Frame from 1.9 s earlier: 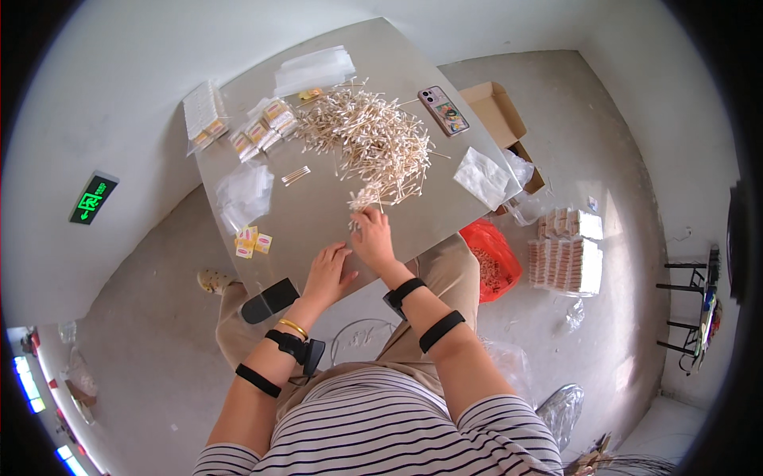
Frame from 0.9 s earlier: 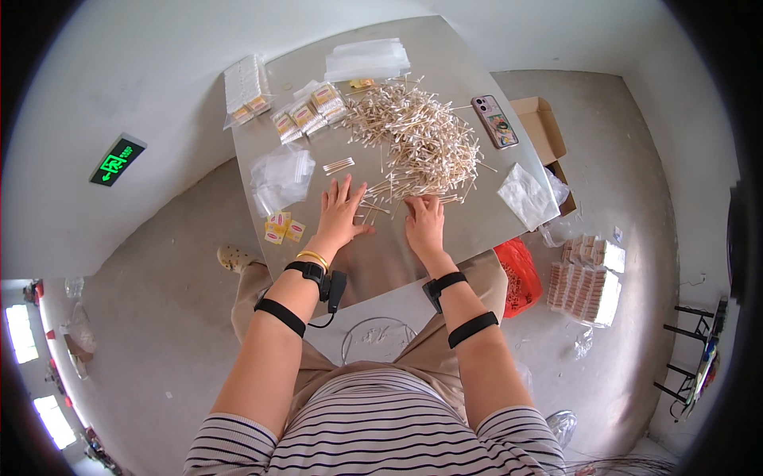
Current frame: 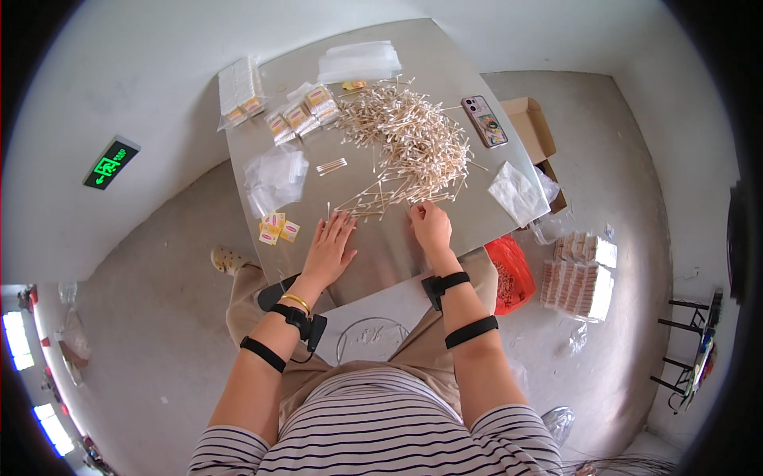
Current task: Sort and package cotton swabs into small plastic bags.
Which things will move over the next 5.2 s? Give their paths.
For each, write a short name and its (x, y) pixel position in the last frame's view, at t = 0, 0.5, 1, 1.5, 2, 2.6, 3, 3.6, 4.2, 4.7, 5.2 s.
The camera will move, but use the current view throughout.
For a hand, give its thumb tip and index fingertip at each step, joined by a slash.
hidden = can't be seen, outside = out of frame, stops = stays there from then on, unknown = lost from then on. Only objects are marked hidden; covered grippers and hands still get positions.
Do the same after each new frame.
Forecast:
small bunch of cotton swabs: (361, 205) (357, 205) (354, 215) (356, 208) (360, 210) (358, 209) (360, 210) (359, 206) (352, 214) (352, 218) (347, 221)
single cotton swab: (415, 207) (456, 228) hidden hidden hidden hidden hidden hidden hidden hidden hidden
single cotton swab: hidden hidden hidden hidden hidden (380, 223) (495, 247) hidden hidden hidden hidden
left hand: (353, 252)/(353, 219) (342, 262)/(329, 230) (399, 237)/(399, 201) (385, 240)/(379, 202) (386, 253)/(386, 219) (373, 263)/(374, 229) (405, 249)/(406, 213) (381, 245)/(386, 214) (357, 263)/(364, 235) (317, 250)/(310, 224) (316, 247)/(310, 213)
right hand: (414, 209)/(418, 213) (466, 242)/(463, 241) (440, 230)/(439, 224) (411, 235)/(402, 214) (414, 211)/(408, 200) (388, 220)/(389, 219) (507, 250)/(508, 245) (448, 214)/(447, 212) (451, 224)/(453, 221) (506, 253)/(506, 249) (381, 208)/(380, 207)

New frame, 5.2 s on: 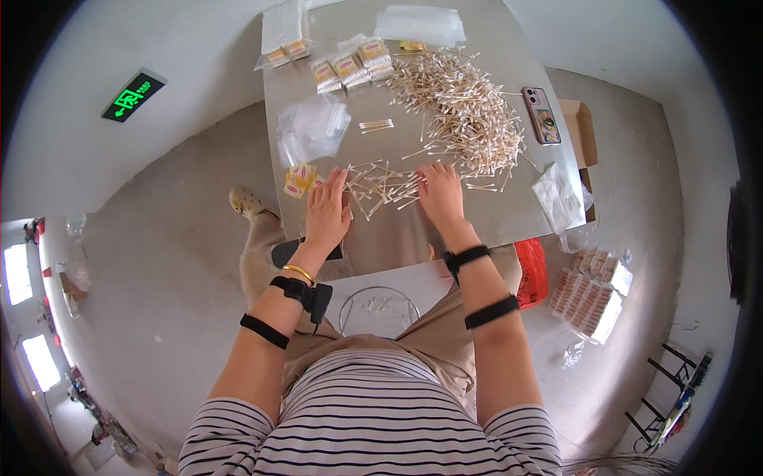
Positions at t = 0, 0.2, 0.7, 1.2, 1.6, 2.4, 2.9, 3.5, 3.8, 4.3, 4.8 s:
single cotton swab: hidden hidden hidden hidden (343, 196) (400, 241) (467, 264) hidden hidden hidden hidden
left hand: (344, 207)/(344, 170) (348, 218)/(343, 183) (347, 219)/(337, 189) (343, 223)/(330, 196) (355, 212)/(348, 211) (387, 230)/(388, 230) (419, 261)/(417, 251) (351, 201)/(345, 173) (358, 204)/(368, 151) (369, 203)/(377, 174) (388, 209)/(371, 173)
right hand: (421, 180)/(419, 178) (414, 170)/(412, 168) (413, 171)/(413, 169) (421, 171)/(421, 169) (424, 166)/(421, 167) (415, 243)/(415, 237) (481, 270)/(481, 266) (448, 247)/(450, 238) (409, 218)/(410, 190) (413, 200)/(402, 158) (405, 198)/(402, 187)

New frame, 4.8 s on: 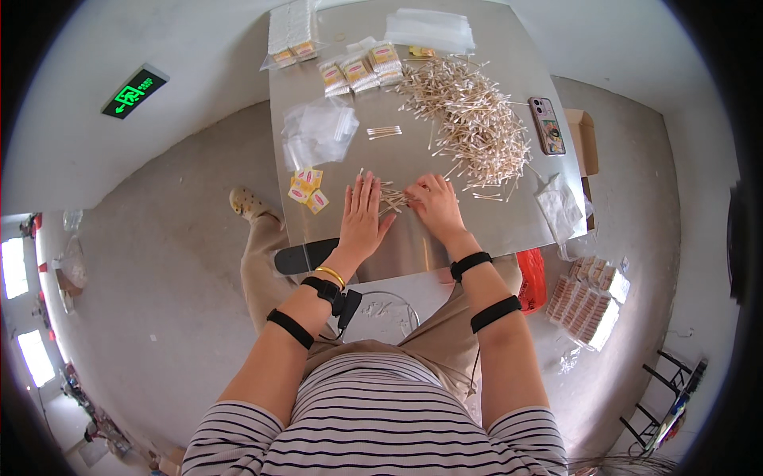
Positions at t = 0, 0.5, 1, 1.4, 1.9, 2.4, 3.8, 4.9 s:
left hand: (393, 216)/(377, 179) (373, 206)/(378, 187) (357, 199)/(364, 192) (354, 190)/(358, 183) (368, 216)/(369, 193) (395, 214)/(375, 164) (388, 243)/(370, 197) (373, 221)/(364, 202)
right hand: (411, 205)/(409, 194) (413, 201)/(411, 194) (413, 201)/(411, 196) (408, 206)/(408, 203) (410, 217)/(414, 204) (413, 210)/(422, 184) (494, 226)/(490, 220) (434, 200)/(435, 197)

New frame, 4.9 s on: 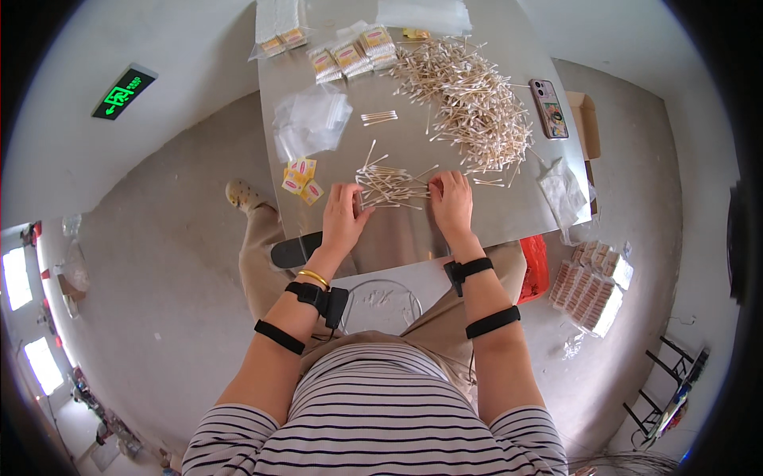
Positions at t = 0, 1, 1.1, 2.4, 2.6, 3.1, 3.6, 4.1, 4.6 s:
single cotton swab: hidden hidden hidden (409, 264) (412, 271) (392, 225) hidden hidden hidden
left hand: (371, 210)/(360, 191) (368, 189)/(364, 189) (367, 188)/(364, 188) (386, 271)/(389, 264) (389, 274)/(395, 267) (366, 207)/(357, 184) (397, 191)/(387, 150) (396, 213)/(392, 163) (393, 203)/(394, 164)
right hand: (433, 187)/(434, 183) (404, 201)/(402, 198) (405, 202)/(403, 199) (424, 268)/(422, 263) (431, 272)/(424, 270) (407, 226)/(406, 224) (404, 213)/(421, 165) (432, 183)/(433, 176) (408, 190)/(408, 187)

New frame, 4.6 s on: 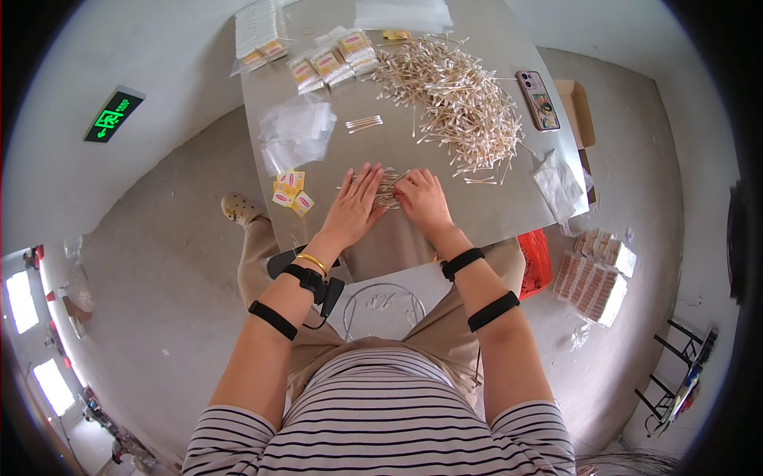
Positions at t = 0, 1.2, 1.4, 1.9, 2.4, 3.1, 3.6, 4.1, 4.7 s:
small bunch of cotton swabs: (385, 188) (369, 193) (370, 193) (372, 193) (374, 192) (383, 179) stops
left hand: (385, 209)/(382, 170) (351, 223)/(340, 218) (339, 221)/(333, 218) (330, 220)/(325, 219) (347, 207)/(348, 203) (400, 201)/(381, 157) (398, 211)/(379, 166) (396, 193)/(376, 153) unknown
right hand: (399, 195)/(398, 191) (375, 197)/(375, 166) unknown

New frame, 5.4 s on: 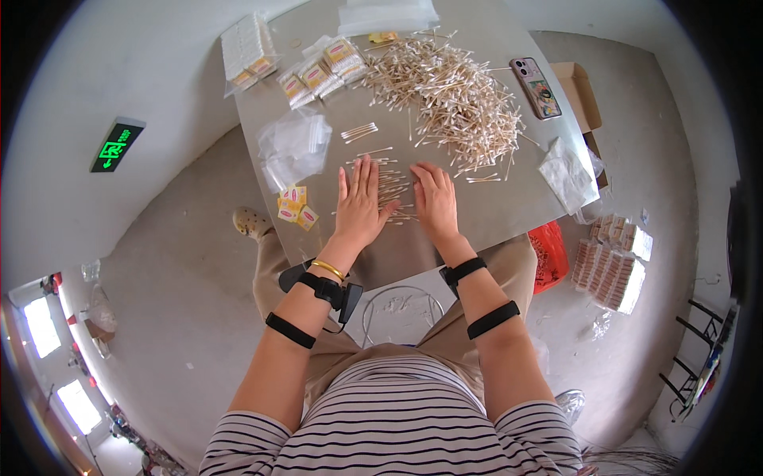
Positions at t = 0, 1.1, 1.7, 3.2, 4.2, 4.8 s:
yellow and pink paper label: (306, 218) (318, 206) hidden (313, 212) stops
left hand: (398, 201)/(373, 162) (372, 229)/(346, 196) (343, 232)/(318, 201) (399, 224)/(377, 185) unknown
right hand: (418, 185)/(415, 167) (415, 215)/(417, 212) (397, 221)/(399, 219) (419, 213)/(420, 206) (414, 208)/(415, 204) (415, 205)/(414, 203)

